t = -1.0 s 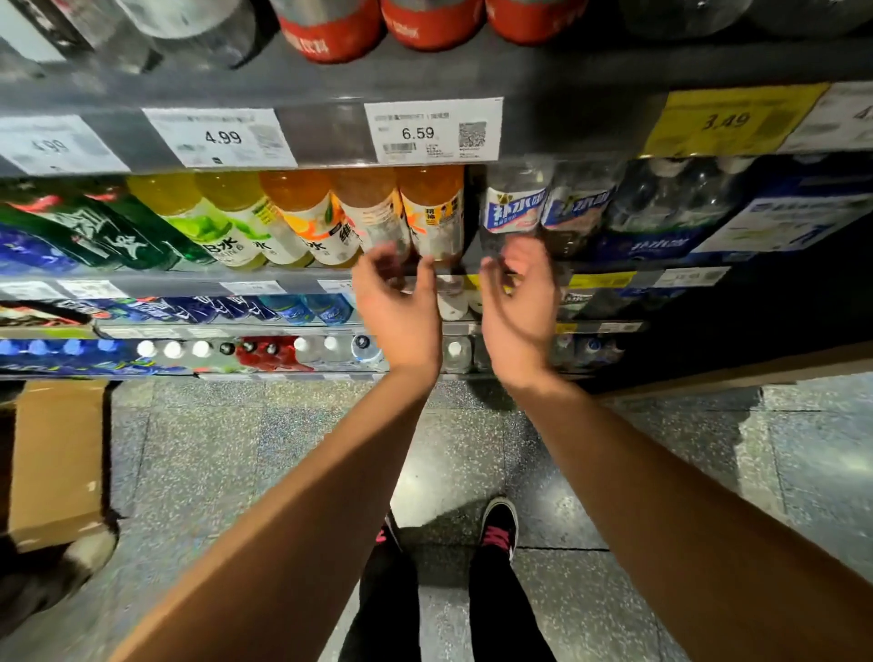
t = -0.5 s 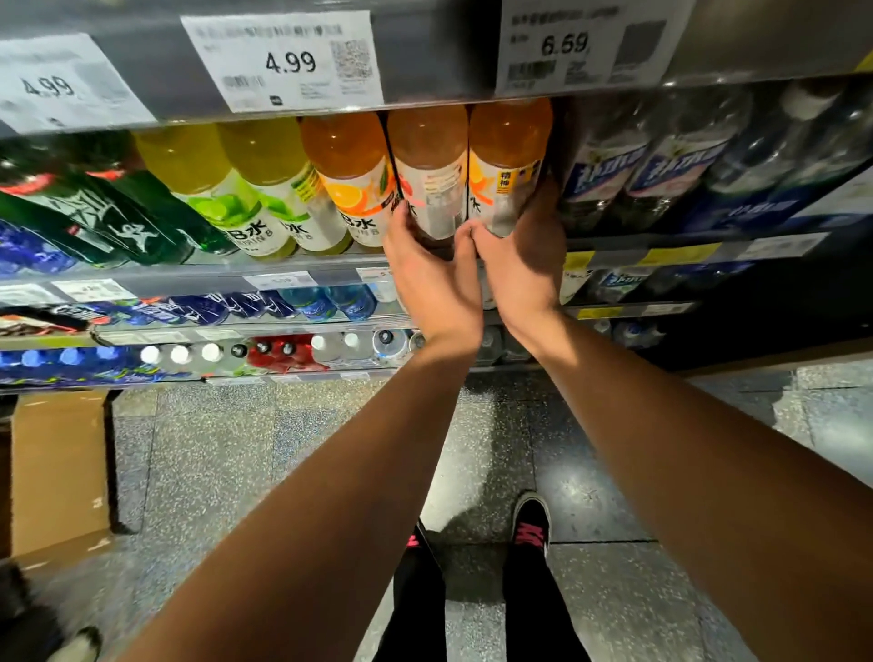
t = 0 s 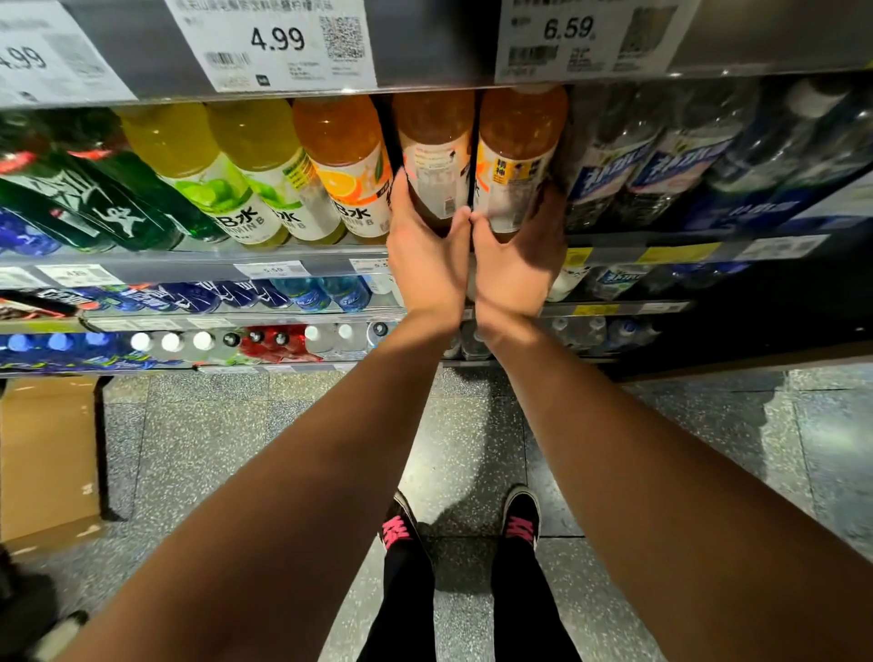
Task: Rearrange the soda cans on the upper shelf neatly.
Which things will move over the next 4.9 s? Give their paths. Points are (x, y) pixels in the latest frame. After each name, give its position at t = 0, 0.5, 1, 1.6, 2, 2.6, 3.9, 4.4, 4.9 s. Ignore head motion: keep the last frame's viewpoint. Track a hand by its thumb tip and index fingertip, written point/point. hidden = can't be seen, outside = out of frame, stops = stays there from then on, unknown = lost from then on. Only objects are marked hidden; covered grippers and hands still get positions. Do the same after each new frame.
peach drink bottle with white and red label: (436, 157) (443, 152) (450, 149) (449, 162) (458, 184) stops
orange drink bottle with yellow and white label: (514, 161) (515, 160) (526, 156) (524, 158) (532, 187) stops
yellow drink bottle with lime label: (207, 177) (207, 177) (207, 177) (207, 177) (207, 177) (224, 172) (259, 181) stops
green bottle with red ring: (140, 177) (140, 177) (140, 177) (140, 177) (140, 177) (140, 177) (140, 177) (163, 171) (171, 177)
green bottle with red ring: (85, 191) (85, 191) (85, 191) (85, 191) (85, 191) (85, 191) (85, 191) (92, 177) (103, 180)
left hand: (463, 208)/(404, 169) (467, 198)/(409, 165) (478, 204)/(422, 163) (470, 226)/(412, 196) (282, 223)/(193, 219) (298, 211)/(222, 185) (152, 255)/(90, 230) (117, 212)/(76, 194) (127, 211)/(84, 189)
right hand: (477, 210)/(550, 196) (485, 217)/(552, 199) (499, 219)/(553, 198) (496, 233)/(531, 206) (370, 243)/(399, 226) (354, 228)/(400, 197) (189, 245)/(232, 210) (141, 210)/(204, 168) (140, 215)/(209, 173)

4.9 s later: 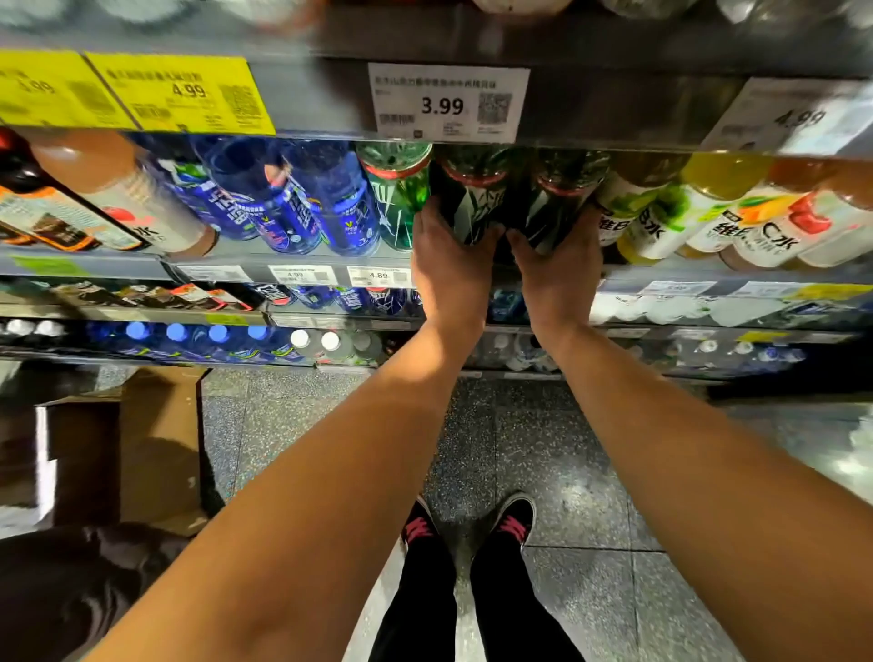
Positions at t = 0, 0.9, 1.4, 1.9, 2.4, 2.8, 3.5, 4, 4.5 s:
green bottle with red ring: (473, 194) (478, 190) (485, 200) (492, 203) stops
green bottle with red ring: (397, 194) (403, 189) (411, 194) (427, 198) stops
blue bottle with patterned label: (337, 198) (337, 198) (337, 198) (337, 198) (359, 193) (337, 199) (349, 191) stops
left hand: (496, 224)/(444, 200) (419, 226)/(387, 194) (419, 235)/(391, 195) (300, 247)/(239, 232) (301, 234)/(268, 225) (233, 236)/(204, 214) (224, 213)/(172, 189) (214, 220)/(174, 193) (219, 229)/(171, 200)
right hand: (509, 229)/(575, 195) (455, 221)/(512, 194) (460, 236)/(510, 215) (329, 245)/(382, 208) (330, 231)/(383, 216) (299, 243)/(337, 239) (256, 221)/(310, 201) (260, 224)/(316, 200) (263, 226)/(318, 205)

